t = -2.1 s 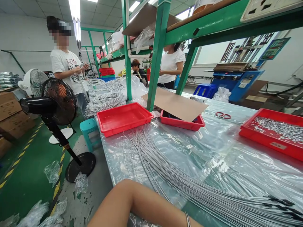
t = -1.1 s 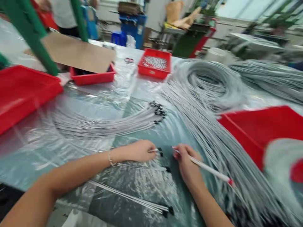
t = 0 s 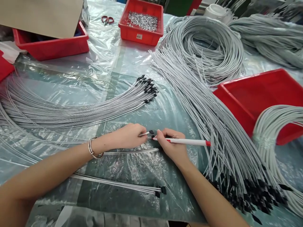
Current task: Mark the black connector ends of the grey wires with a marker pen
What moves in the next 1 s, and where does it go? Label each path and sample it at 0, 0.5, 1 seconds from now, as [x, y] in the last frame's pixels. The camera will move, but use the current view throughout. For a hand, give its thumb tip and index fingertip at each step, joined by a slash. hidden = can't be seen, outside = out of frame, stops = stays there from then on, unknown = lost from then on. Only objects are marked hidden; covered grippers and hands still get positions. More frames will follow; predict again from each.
white marker pen with red ends: [183, 141] [199, 140] [182, 142]
small bunch of grey wires with black connectors: [76, 141] [69, 146] [70, 149]
left hand: [148, 138]/[139, 141] [148, 142]/[138, 147] [149, 145]/[142, 147]
right hand: [158, 132]/[159, 143] [174, 125]/[170, 136] [158, 131]/[157, 142]

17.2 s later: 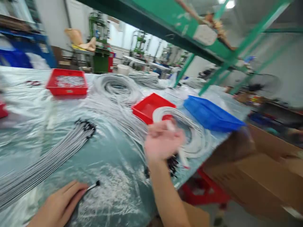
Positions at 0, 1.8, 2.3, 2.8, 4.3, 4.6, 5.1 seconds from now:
white marker pen with red ends: [177, 143] [123, 143] [123, 141] [115, 170] [111, 177] stops
thin bunch of grey wires with black connectors: [88, 190] [106, 224] stops
small bunch of grey wires with black connectors: hidden hidden hidden [89, 179] outside outside outside
right hand: [175, 129]/[165, 129] [112, 140]/[114, 143] [113, 138]/[114, 142] [95, 174]/[100, 176] [91, 182]/[102, 188] [91, 183]/[102, 189] [92, 179]/[102, 188]

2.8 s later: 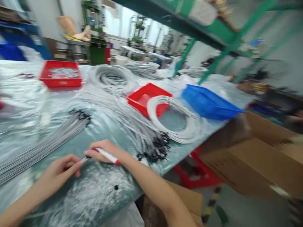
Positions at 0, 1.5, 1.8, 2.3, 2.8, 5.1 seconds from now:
white marker pen with red ends: [105, 154] [101, 161] [101, 161] [102, 160] [101, 160] [106, 150]
small bunch of grey wires with black connectors: [80, 163] outside outside outside outside [85, 195]
left hand: [82, 164]/[81, 170] [74, 176]/[67, 188] [74, 176]/[66, 188] [74, 177]/[67, 188] [74, 176]/[66, 189] [94, 171]/[93, 180]
right hand: [84, 157]/[90, 160] [82, 166]/[93, 171] [83, 167]/[93, 172] [83, 164]/[93, 171] [83, 164]/[92, 171] [89, 142]/[83, 150]

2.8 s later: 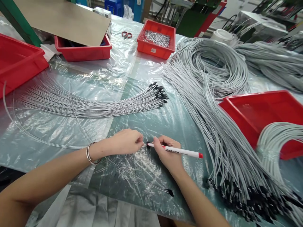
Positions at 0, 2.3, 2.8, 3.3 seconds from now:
white marker pen with red ends: [175, 150] [196, 149] [175, 143] [182, 143]
small bunch of grey wires with black connectors: [76, 147] [155, 171] stops
small bunch of grey wires with black connectors: hidden [93, 139] [163, 124] [160, 125]
left hand: [145, 144]/[136, 149] [170, 157]/[158, 160] unknown
right hand: [154, 139]/[158, 150] [186, 127]/[167, 129] [162, 131]/[165, 135] [168, 129]/[169, 135]

